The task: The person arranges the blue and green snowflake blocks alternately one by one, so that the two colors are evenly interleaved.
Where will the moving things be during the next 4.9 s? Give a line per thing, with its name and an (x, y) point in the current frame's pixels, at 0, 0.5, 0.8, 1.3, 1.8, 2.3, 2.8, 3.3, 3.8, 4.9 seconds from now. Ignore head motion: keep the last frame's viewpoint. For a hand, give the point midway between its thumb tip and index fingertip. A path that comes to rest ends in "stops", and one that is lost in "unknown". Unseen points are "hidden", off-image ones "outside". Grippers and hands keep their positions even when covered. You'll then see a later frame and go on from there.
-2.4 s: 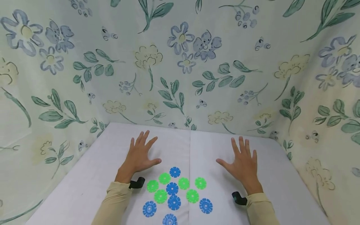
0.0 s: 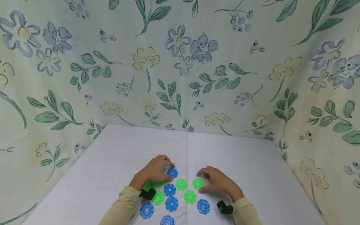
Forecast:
blue snowflake block: (173, 173) (172, 173) (172, 173) (172, 173) (172, 174) (172, 173) (172, 170) (173, 166) (168, 158) (157, 151)
green snowflake block: (198, 184) (198, 184) (198, 183) (197, 183) (197, 183) (197, 182) (195, 181) (195, 178) (194, 169) (176, 155)
left hand: (176, 174) (177, 175) (176, 175) (176, 175) (176, 174) (176, 175) (176, 172) (177, 167) (171, 159) (161, 152)
right hand: (200, 185) (200, 186) (200, 185) (200, 185) (200, 185) (199, 184) (197, 182) (199, 179) (197, 170) (178, 156)

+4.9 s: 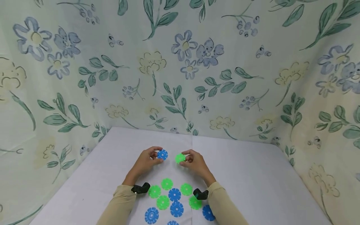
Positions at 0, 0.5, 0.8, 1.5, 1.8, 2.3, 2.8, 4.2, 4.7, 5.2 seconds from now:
green snowflake block: (181, 159) (175, 160) (171, 161) stops
right hand: (183, 159) (177, 161) (175, 161) (174, 160) (175, 161) (174, 162) (174, 162) (186, 157) (188, 163) (195, 173)

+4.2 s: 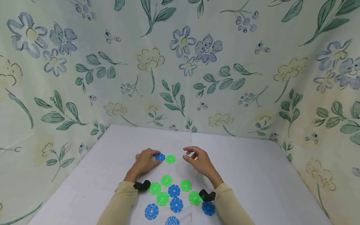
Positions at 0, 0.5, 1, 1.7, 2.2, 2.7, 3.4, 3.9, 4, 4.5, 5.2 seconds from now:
right hand: (185, 154) (187, 160) (194, 169) (207, 181) (211, 189) (210, 199) (208, 210) (209, 210) (209, 210) (210, 211) (210, 213)

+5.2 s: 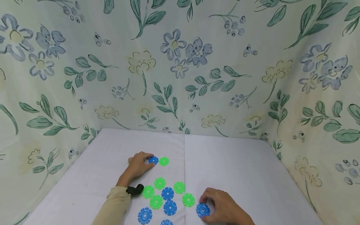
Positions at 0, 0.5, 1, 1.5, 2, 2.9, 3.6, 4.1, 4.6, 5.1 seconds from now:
blue snowflake block: (203, 211) (203, 207) (204, 194) (199, 180) (193, 171) (185, 161) (177, 161) stops
right hand: (203, 213) (204, 208) (206, 195) (200, 182) (195, 172) (186, 162) (178, 162) stops

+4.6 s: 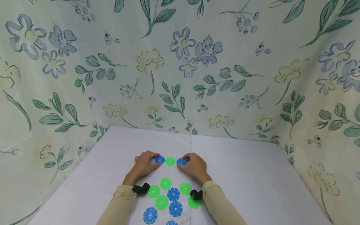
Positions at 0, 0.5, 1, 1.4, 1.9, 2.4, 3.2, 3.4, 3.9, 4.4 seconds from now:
right hand: (183, 163) (182, 164) (182, 164) (182, 164) (183, 163) (185, 164) (191, 168) (190, 171) (188, 177) (189, 182)

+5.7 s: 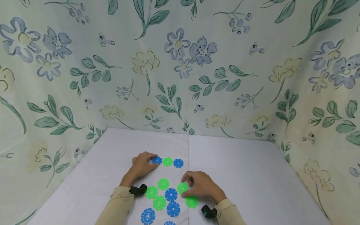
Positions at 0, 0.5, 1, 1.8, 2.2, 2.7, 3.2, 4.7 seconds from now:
green snowflake block: (183, 188) (183, 188) (183, 188) (182, 188) (182, 188) (183, 187) (184, 184) (189, 175)
right hand: (184, 190) (184, 190) (184, 190) (183, 191) (183, 191) (184, 189) (185, 186) (190, 177)

